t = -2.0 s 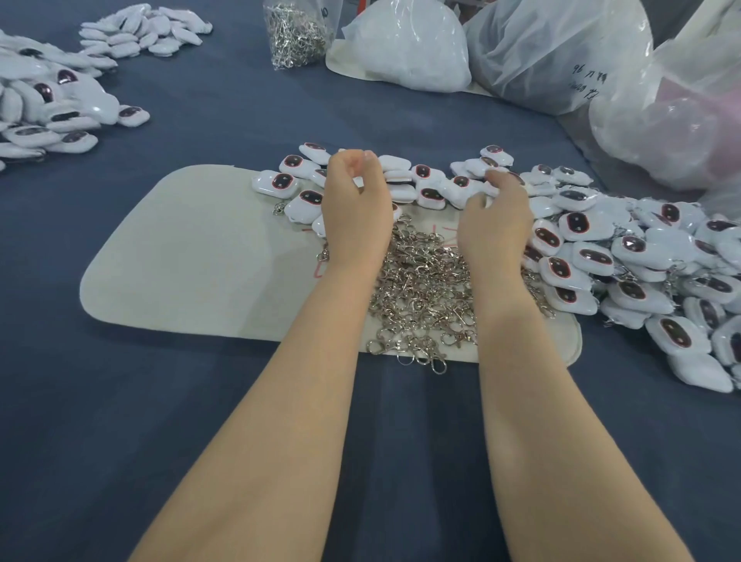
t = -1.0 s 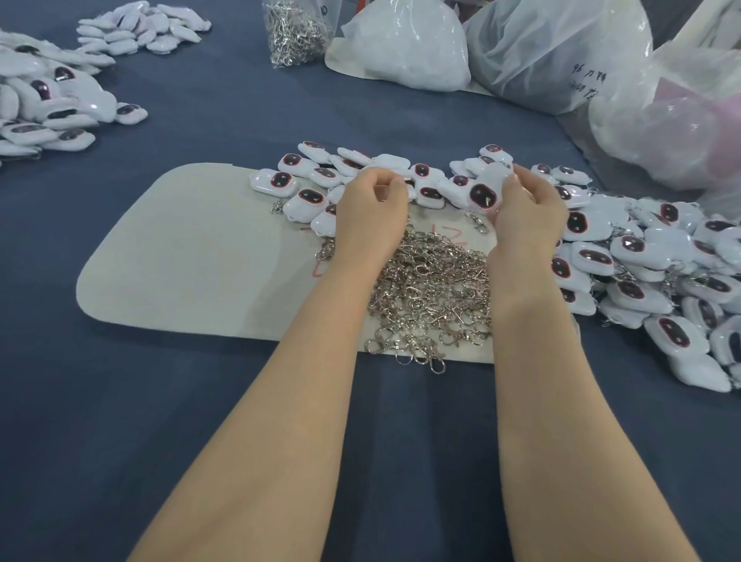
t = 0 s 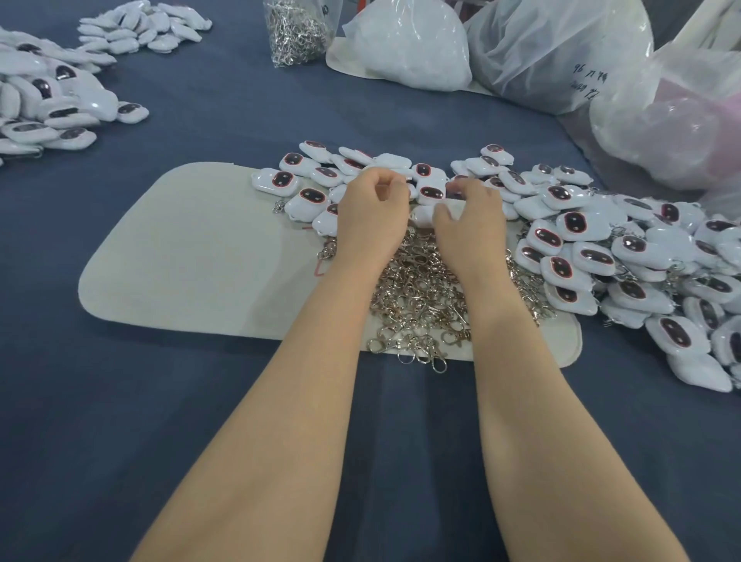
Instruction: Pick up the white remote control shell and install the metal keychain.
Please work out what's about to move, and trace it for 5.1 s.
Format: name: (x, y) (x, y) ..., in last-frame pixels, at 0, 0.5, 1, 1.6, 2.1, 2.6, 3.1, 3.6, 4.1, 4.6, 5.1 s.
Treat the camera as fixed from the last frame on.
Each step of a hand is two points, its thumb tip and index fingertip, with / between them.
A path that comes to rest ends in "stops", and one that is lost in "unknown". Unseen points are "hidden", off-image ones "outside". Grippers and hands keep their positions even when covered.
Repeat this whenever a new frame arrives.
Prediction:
white remote control shell: (438, 212) (434, 179) (382, 175) (343, 173) (368, 178) (382, 185) stops
metal keychain clasp: hidden hidden hidden (399, 227) (416, 204) (416, 187) (414, 192) (411, 190) stops
left hand: (400, 179)/(411, 178) (406, 170)/(415, 172) (384, 160)/(370, 164) (343, 169)/(344, 160) (363, 174)/(391, 156) (414, 182)/(419, 183) (404, 180)/(410, 181) (403, 182)/(411, 187) (400, 179)/(407, 183) (397, 180)/(406, 181) (392, 181)/(402, 182)
right hand: (442, 203)/(447, 184) (444, 166)/(445, 163) (412, 176)/(414, 190) (402, 220)/(405, 222) (419, 189)/(414, 190) (428, 175)/(412, 169) (423, 182)/(420, 172) (420, 183)/(418, 173) (418, 184)/(419, 171) (416, 186)/(414, 173) (414, 187)/(412, 174)

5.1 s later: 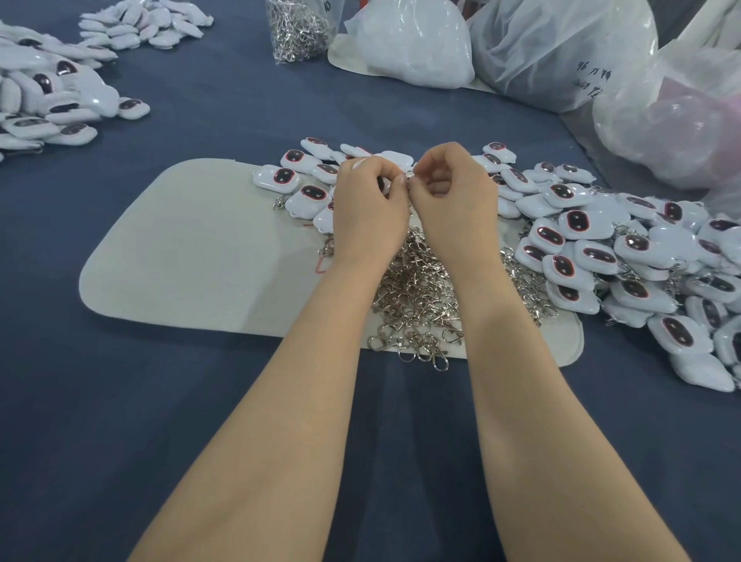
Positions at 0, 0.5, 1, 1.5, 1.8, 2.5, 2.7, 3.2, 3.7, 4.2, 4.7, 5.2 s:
white remote control shell: (383, 183) (384, 184) (402, 186) (394, 183) (396, 186) (391, 187) (389, 179) (394, 180) (383, 176) (393, 179) (392, 179) (398, 165)
metal keychain clasp: (411, 183) (411, 188) (428, 196) (421, 197) (421, 196) (415, 194) (417, 181) (417, 190) (410, 193) (416, 184) (416, 187) (416, 191)
left hand: (394, 178)/(404, 180) (397, 181)/(404, 183) (418, 194)/(403, 168) (406, 184)/(393, 163) (404, 187)/(394, 163) (399, 192)/(390, 164) (401, 182)/(387, 160) (396, 179)/(395, 172) (385, 180)/(380, 156) (394, 175)/(398, 171) (384, 173)/(393, 167) (404, 165)/(408, 135)
right hand: (416, 184)/(414, 171) (415, 192)/(414, 183) (439, 194)/(436, 183) (436, 191)/(427, 183) (436, 194)/(428, 187) (426, 199)/(416, 194) (427, 189)/(418, 174) (428, 166)/(421, 159) (418, 190)/(406, 188) (425, 170)/(424, 162) (432, 175)/(423, 172) (430, 183)/(422, 183)

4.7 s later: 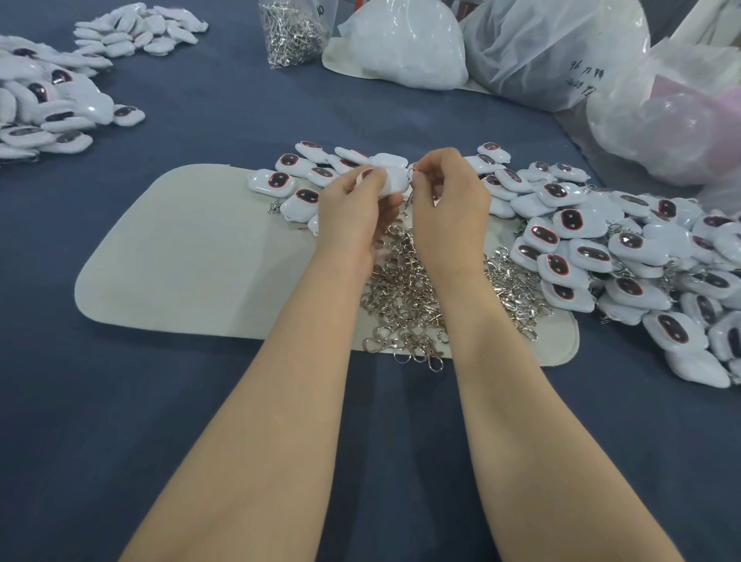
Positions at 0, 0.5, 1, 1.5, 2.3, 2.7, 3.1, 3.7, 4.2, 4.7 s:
white remote control shell: (386, 181) (392, 167) (385, 170) (380, 172) (380, 159) (403, 164) (637, 216) stops
white remote shell with keychain: hidden hidden hidden hidden hidden hidden hidden (508, 185) (502, 183) (499, 158)
left hand: (378, 176)/(387, 169) (397, 167)/(401, 138) (373, 169)/(383, 167) (371, 166)/(372, 152) (383, 155)/(380, 151) (381, 148)/(375, 140) (373, 165)/(375, 153) (380, 173)/(387, 164) (379, 172)/(388, 163) (400, 183)/(402, 176)
right hand: (426, 176)/(417, 174) (424, 184)/(416, 184) (408, 172)/(404, 164) (415, 171)/(409, 177) (404, 187)/(396, 189) (402, 176)/(407, 190) (490, 188)/(500, 163) (460, 196)/(470, 188) (463, 187)/(465, 185) (513, 164)/(509, 160)

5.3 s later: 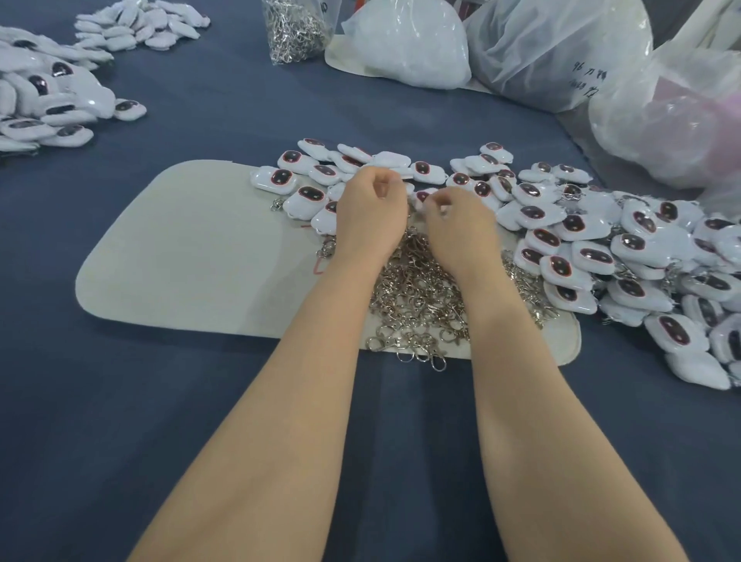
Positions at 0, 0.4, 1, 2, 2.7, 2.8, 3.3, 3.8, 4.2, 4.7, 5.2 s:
white remote control shell: (426, 199) (430, 211) (348, 172) (388, 190) (382, 188) (382, 188) (380, 188) (376, 186) (380, 189) (382, 190) (394, 189)
metal keychain clasp: hidden hidden (394, 231) (418, 189) (408, 182) (408, 180) (405, 186) (403, 182) (407, 182) (406, 184) (420, 204)
left hand: (395, 178)/(404, 174) (390, 177)/(398, 174) (355, 173)/(340, 159) (413, 185)/(418, 191) (397, 175)/(406, 182) (397, 175)/(408, 179) (397, 174)/(406, 177) (394, 176)/(400, 178) (398, 178)/(405, 178) (394, 183)/(401, 185) (405, 188)/(409, 166)
right hand: (432, 197)/(430, 198) (413, 210)/(431, 189) (383, 238)/(400, 231) (432, 178)/(429, 162) (412, 182)/(410, 173) (412, 181)/(411, 172) (412, 183)/(407, 174) (409, 186)/(409, 175) (414, 186)/(416, 174) (412, 190)/(412, 180) (431, 194)/(434, 183)

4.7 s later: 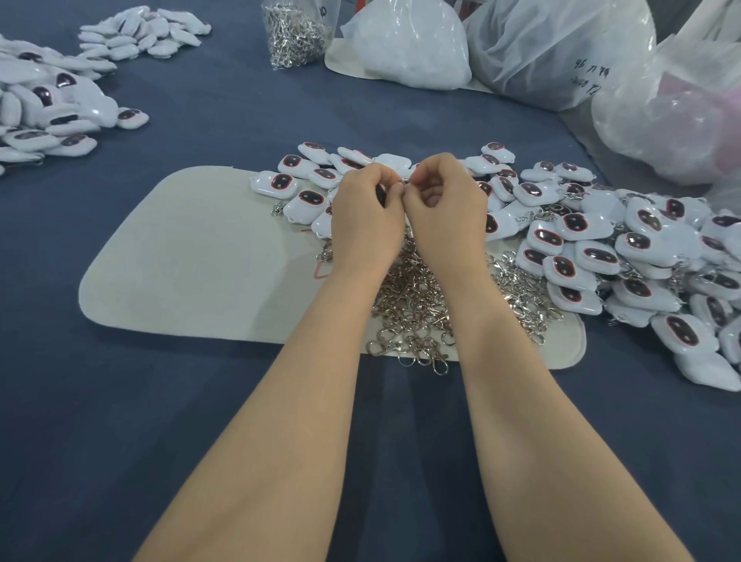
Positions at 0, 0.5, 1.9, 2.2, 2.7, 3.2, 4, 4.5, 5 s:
metal keychain clasp: (405, 187) (420, 206) (415, 201) (414, 203) (408, 195) (408, 190) (408, 186) (405, 197) (408, 191)
left hand: (393, 186)/(401, 187) (405, 191)/(409, 168) (397, 191)/(402, 171) (400, 191)/(402, 172) (393, 191)/(390, 167) (389, 193)/(397, 177) (386, 188)/(394, 174) (382, 180)/(369, 163) (383, 183)/(375, 158)
right hand: (412, 192)/(411, 182) (431, 196)/(434, 185) (429, 202)/(417, 194) (425, 199)/(418, 194) (424, 195)/(413, 184) (419, 186)/(412, 177) (416, 180)/(410, 172) (422, 185)/(409, 182) (410, 193)/(407, 179)

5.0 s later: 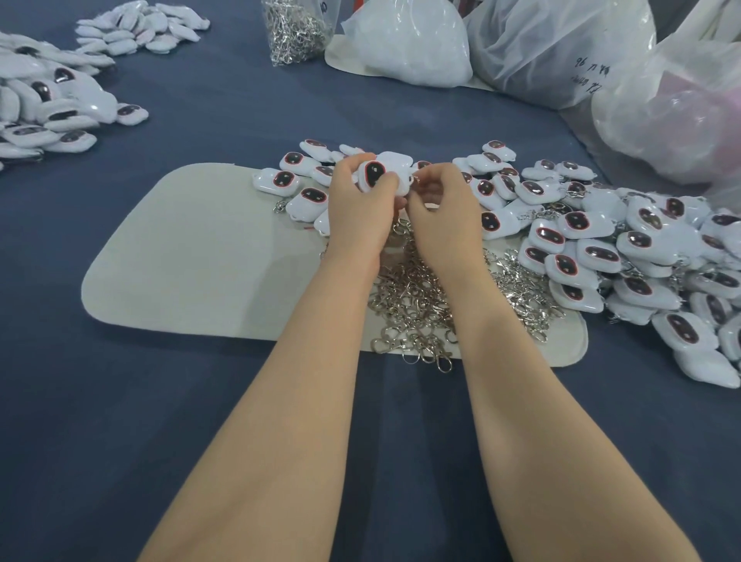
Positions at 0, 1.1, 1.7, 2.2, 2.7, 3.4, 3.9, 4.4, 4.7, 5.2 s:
white remote control shell: (382, 176) (385, 171) (392, 184) (385, 169) (417, 161) (572, 196) stops
metal keychain clasp: (411, 189) (409, 196) (416, 185) (408, 197) (410, 207) hidden hidden hidden hidden hidden
white remote control shell: hidden hidden hidden hidden hidden (368, 196) (343, 172) (338, 187) (346, 182) (371, 182)
metal keychain clasp: hidden hidden hidden hidden hidden hidden hidden (382, 226) (395, 227) (415, 187)
left hand: (387, 181)/(378, 156) (389, 177)/(390, 142) (390, 187)/(399, 179) (393, 174)/(388, 139) (384, 164)/(377, 126) (379, 197)/(385, 181) (326, 148)/(341, 162) (327, 148)/(341, 159) (350, 184)/(351, 180) (364, 175)/(368, 171)
right hand: (414, 191)/(410, 177) (423, 191)/(414, 185) (430, 180)/(422, 170) (426, 186)/(415, 182) (420, 173)/(427, 177) (406, 228)/(404, 223) (399, 224)/(399, 216) (380, 222)/(387, 213) (402, 216)/(397, 219) (426, 183)/(408, 174)

